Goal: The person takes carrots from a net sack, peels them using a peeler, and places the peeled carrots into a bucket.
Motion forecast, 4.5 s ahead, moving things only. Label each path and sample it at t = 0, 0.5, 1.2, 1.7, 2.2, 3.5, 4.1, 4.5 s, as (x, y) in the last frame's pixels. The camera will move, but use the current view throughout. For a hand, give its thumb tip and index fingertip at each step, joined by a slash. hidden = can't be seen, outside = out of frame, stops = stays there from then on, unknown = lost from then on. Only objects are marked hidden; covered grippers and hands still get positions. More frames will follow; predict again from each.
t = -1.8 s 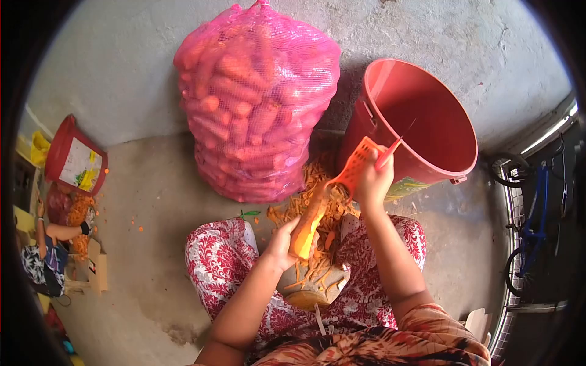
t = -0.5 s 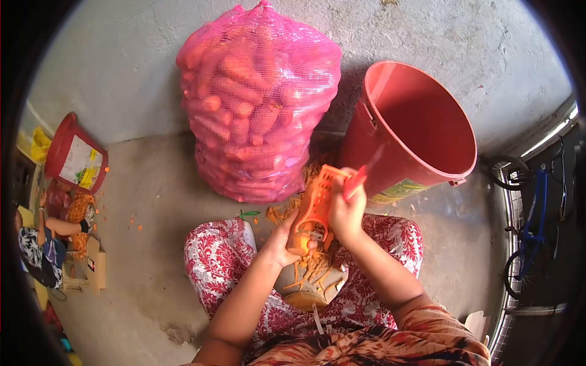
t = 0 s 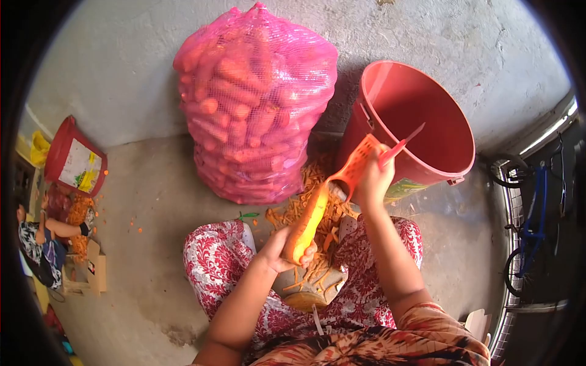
large carrot: (307, 222) (311, 228) (307, 227) (305, 220) (306, 233) (302, 215) (298, 213) (303, 204)
orange plastic peeler: (355, 167) (375, 159) (348, 180) (360, 168) (335, 182) (346, 172) (311, 212) (315, 207)
red-handled knife: (401, 145) (409, 148) (400, 159) (408, 153) (369, 162) (388, 145) (354, 176) (352, 172)
left hand: (298, 222)/(315, 234) (300, 229)/(316, 242) (299, 225)/(315, 236) (296, 219)/(313, 231) (300, 221)/(316, 234) (293, 215)/(311, 221) (295, 211)/(313, 213) (294, 213)/(315, 218)
right hand: (375, 150)/(373, 150) (396, 142)/(395, 144) (366, 164)/(366, 163) (382, 152)/(382, 149) (356, 162)/(358, 161) (361, 155)/(361, 153) (326, 186)/(327, 181) (333, 182)/(336, 179)

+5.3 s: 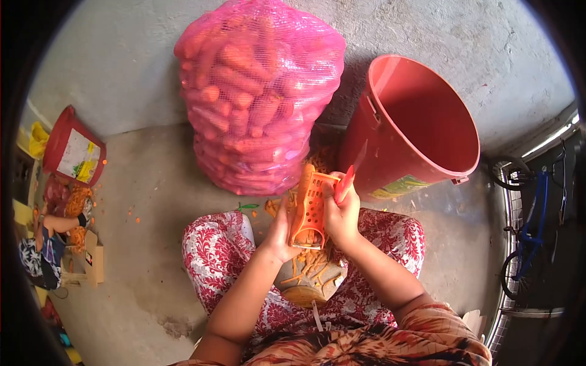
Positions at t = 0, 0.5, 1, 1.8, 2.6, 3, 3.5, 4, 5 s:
large carrot: (301, 199) (309, 214) (304, 202) (304, 205) (305, 202) (307, 207) (301, 202) (294, 201) (304, 215)
orange plastic peeler: (313, 209) (361, 161) (312, 209) (333, 193) (312, 207) (339, 184) (310, 209) (311, 209) (327, 196)
red-handled knife: (351, 173) (411, 141) (349, 177) (383, 160) (349, 166) (387, 151) (343, 168) (344, 169) (364, 164)
left hand: (282, 194)/(316, 200) (298, 210)/(322, 223) (296, 205)/(313, 203) (294, 206)/(315, 210) (295, 198)/(316, 204) (298, 199)/(314, 205) (294, 195)/(311, 198) (284, 197)/(303, 195) (294, 203)/(317, 212)
right hand: (326, 184)/(329, 181) (382, 142)/(380, 142) (324, 186)/(328, 182) (349, 168)/(350, 164) (325, 180)/(324, 177) (354, 160)/(354, 158) (323, 181)/(324, 178) (319, 185)/(320, 180) (336, 172)/(338, 169)

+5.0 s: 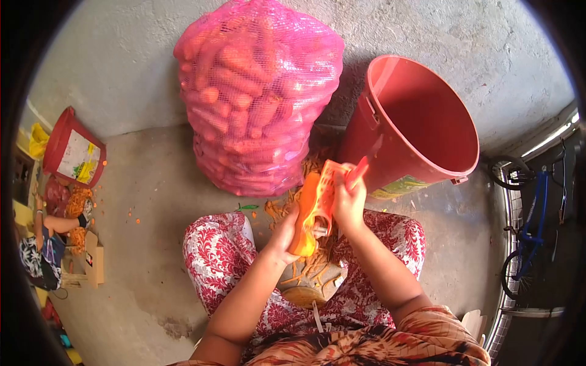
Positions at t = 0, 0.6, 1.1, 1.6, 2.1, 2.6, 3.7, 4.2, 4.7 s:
large carrot: (305, 215) (309, 221) (310, 229) (306, 239) (312, 235) (298, 211) (306, 214) (269, 192) (313, 203)
orange plastic peeler: (327, 196) (351, 174) (350, 168) (333, 185) (349, 178) (342, 202) (331, 229) (326, 218) (346, 193)
red-handled knife: (363, 165) (402, 151) (392, 143) (370, 154) (398, 151) (340, 168) (311, 194) (328, 179) (359, 169)
left hand: (295, 204)/(317, 212) (296, 202)/(324, 213) (303, 209)/(327, 227) (301, 209)/(324, 227) (307, 214)/(324, 226) (311, 217)/(302, 202) (308, 217)/(307, 206) (259, 190)/(265, 181) (294, 200)/(311, 183)
right hand: (336, 173)/(338, 169) (372, 153)/(369, 151) (367, 151)/(367, 150) (349, 161)/(350, 160) (368, 156)/(369, 154) (345, 188)/(342, 180) (328, 212)/(326, 206) (316, 195)/(309, 201) (345, 173)/(336, 178)

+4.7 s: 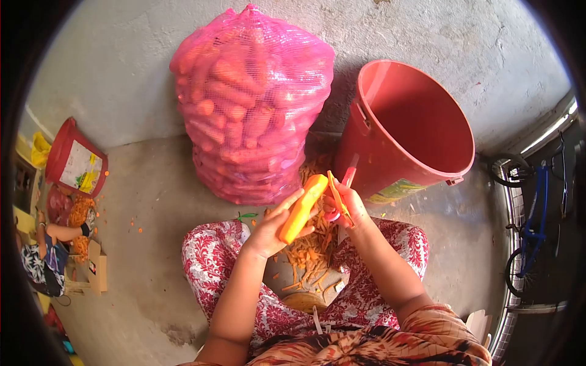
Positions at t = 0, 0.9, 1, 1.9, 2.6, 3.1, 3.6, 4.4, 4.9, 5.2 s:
large carrot: (303, 209) (308, 222) (305, 225) (290, 208) (287, 211) (287, 213) (284, 214) (284, 215) (293, 226) (288, 223)
orange plastic peeler: (338, 199) (365, 165) (368, 165) (326, 233) (326, 240) (326, 240) (322, 241) (319, 232) (320, 232) (325, 213)
red-handled knife: (350, 175) (397, 153) (399, 152) (309, 209) (308, 211) (310, 213) (309, 212) (308, 210) (302, 199) (318, 183)
left hand: (283, 207)/(301, 190) (314, 244)/(315, 228) (310, 245)/(311, 225) (294, 216)/(287, 202) (290, 223)/(288, 206) (287, 225)/(283, 211) (282, 224)/(279, 208) (286, 230)/(286, 213) (305, 238)/(304, 223) (297, 215)/(296, 215)
right hand: (336, 179)/(327, 184) (385, 151)/(388, 152) (388, 149)/(386, 152) (325, 222)/(326, 214) (321, 223)/(320, 216) (320, 225)/(322, 217) (318, 225)/(316, 219) (315, 220)/(313, 212) (312, 214)/(312, 206) (324, 198)/(329, 192)

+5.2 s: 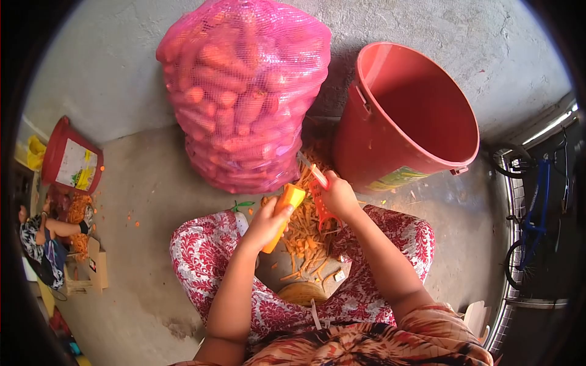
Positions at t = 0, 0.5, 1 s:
large carrot: (282, 216) (285, 219) (412, 150)
orange plastic peeler: (321, 203) (330, 200) (338, 258)
red-handled knife: (314, 171) (325, 162) (298, 244)
left hand: (291, 208)/(290, 207) (286, 201)/(292, 207) (396, 159)/(398, 138)
right hand: (320, 188)/(326, 180) (333, 182)/(337, 176) (321, 245)/(318, 239)

